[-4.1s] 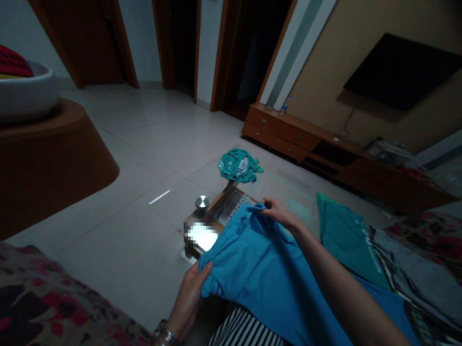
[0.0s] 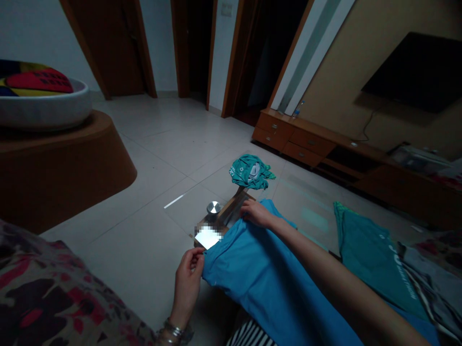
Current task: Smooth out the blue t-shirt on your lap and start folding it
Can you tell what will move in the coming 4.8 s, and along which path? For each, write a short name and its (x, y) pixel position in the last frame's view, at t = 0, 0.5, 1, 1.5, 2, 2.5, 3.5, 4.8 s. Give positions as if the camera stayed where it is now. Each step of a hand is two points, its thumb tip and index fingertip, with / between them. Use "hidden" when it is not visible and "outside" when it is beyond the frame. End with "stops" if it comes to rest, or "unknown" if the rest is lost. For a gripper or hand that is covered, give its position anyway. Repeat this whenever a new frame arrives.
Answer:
blue t-shirt: (289, 286) (287, 287) (287, 287) (288, 284) (295, 289) (311, 300) (314, 299) (325, 306)
left hand: (205, 255)/(205, 252) (218, 254)/(217, 254) (211, 250)/(208, 252) (206, 242)/(207, 244) (218, 239)/(217, 239) (265, 203)/(260, 201) (269, 196)/(268, 194) (293, 216)/(294, 221)
right hand: (245, 218)/(241, 217) (246, 220)/(244, 219) (247, 215)/(245, 216) (249, 211)/(246, 213) (274, 199)/(271, 197) (288, 217)/(293, 220) (295, 217)/(295, 208) (344, 278)/(337, 268)

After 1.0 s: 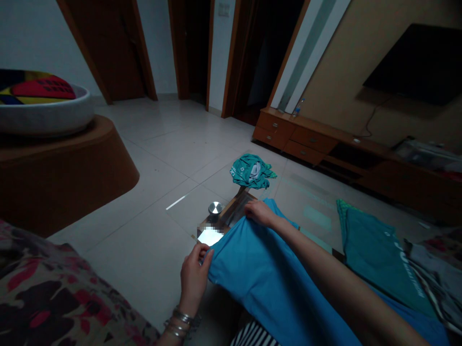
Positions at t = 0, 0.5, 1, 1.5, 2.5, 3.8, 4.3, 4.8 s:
blue t-shirt: (290, 286) (291, 283) (299, 288) (315, 299) (318, 298) (329, 305) (332, 300) (325, 294)
left hand: (213, 250)/(210, 252) (209, 242)/(209, 244) (220, 239)/(219, 239) (266, 202)/(261, 200) (270, 195)/(269, 193) (295, 215)/(296, 219) (301, 208)/(300, 206) (285, 240)/(288, 225)
right hand: (248, 215)/(247, 216) (250, 211)/(248, 213) (276, 198)/(273, 196) (290, 216)/(295, 218) (297, 215)/(297, 207) (349, 277)/(341, 266) (367, 286)/(361, 268) outside/(436, 328)

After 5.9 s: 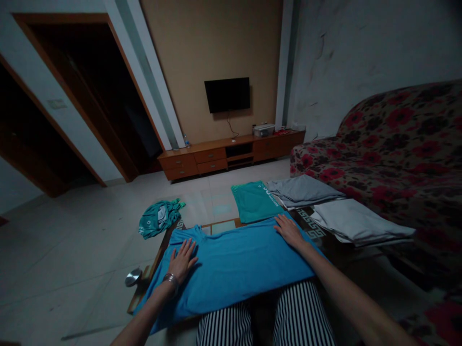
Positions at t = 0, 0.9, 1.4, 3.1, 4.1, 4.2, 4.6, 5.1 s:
left hand: (195, 258)/(196, 244) (170, 297)/(171, 279) (148, 323)/(151, 316) (168, 257)/(169, 255) (191, 277)/(190, 270) (192, 278)/(191, 268) (185, 280)/(187, 268) (182, 284)/(189, 275)
right hand: (275, 228)/(275, 219) (300, 254)/(297, 244) (315, 259)/(324, 259) (194, 233)/(192, 233) (208, 243)/(209, 242) (209, 245)/(209, 242) (211, 245)/(211, 246) (211, 246)/(216, 249)

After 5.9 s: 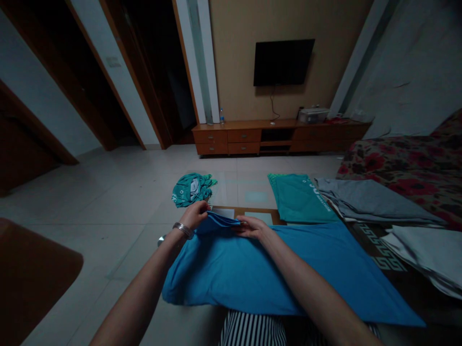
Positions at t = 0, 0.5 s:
left hand: (206, 214)/(209, 212) (221, 248)/(227, 248)

